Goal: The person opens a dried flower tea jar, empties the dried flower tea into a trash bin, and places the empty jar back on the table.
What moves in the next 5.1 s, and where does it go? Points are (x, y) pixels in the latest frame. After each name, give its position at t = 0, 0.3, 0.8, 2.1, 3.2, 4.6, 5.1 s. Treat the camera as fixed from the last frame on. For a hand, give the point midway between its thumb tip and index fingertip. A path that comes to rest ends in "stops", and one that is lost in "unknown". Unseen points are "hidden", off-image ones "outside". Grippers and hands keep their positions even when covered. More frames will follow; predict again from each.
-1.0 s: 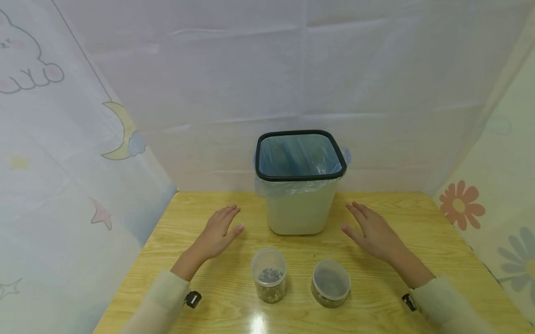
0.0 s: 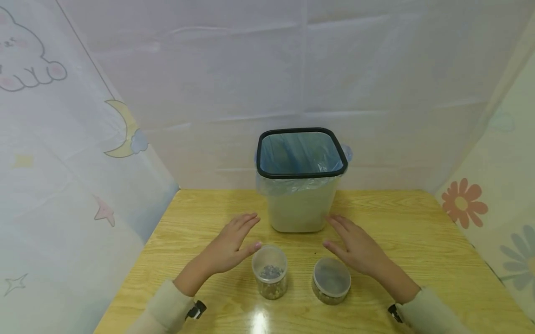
tall clear jar of dried flower tea: (272, 279) (272, 279) (272, 279) (274, 281) (285, 258) (301, 262) (302, 260)
translucent screw lid of the tall jar: (270, 263) (270, 263) (270, 263) (273, 264) (283, 239) (298, 241) (300, 241)
left hand: (266, 232) (273, 239) (283, 252) (289, 268) (298, 240) (317, 247) (317, 244)
right hand: (332, 230) (328, 236) (320, 242) (307, 253) (302, 246) (298, 252) (298, 250)

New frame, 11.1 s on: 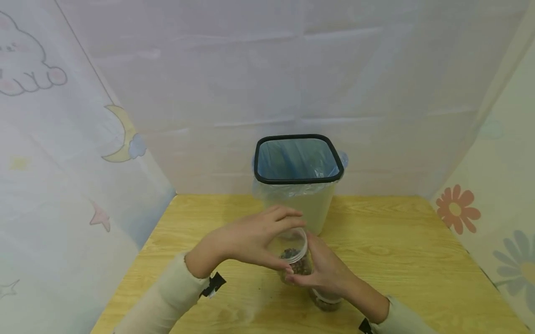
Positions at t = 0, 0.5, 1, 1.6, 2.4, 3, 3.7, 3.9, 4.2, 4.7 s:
left hand: (305, 249) (300, 249) (302, 251) (306, 249) (308, 257) (300, 260) (305, 257) (306, 256) (307, 252) (306, 249)

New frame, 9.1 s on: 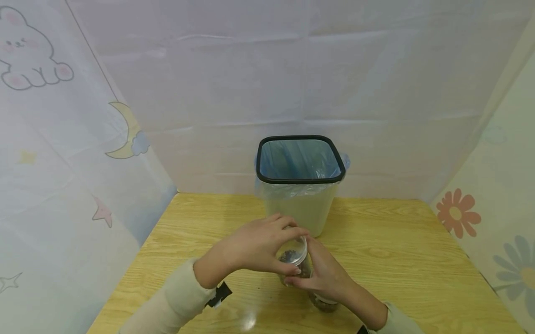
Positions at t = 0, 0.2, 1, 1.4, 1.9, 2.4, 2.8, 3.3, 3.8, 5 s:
left hand: (310, 255) (311, 252) (309, 248) (304, 258) (304, 259) (307, 257) (307, 250) (304, 252) (301, 260) (306, 257)

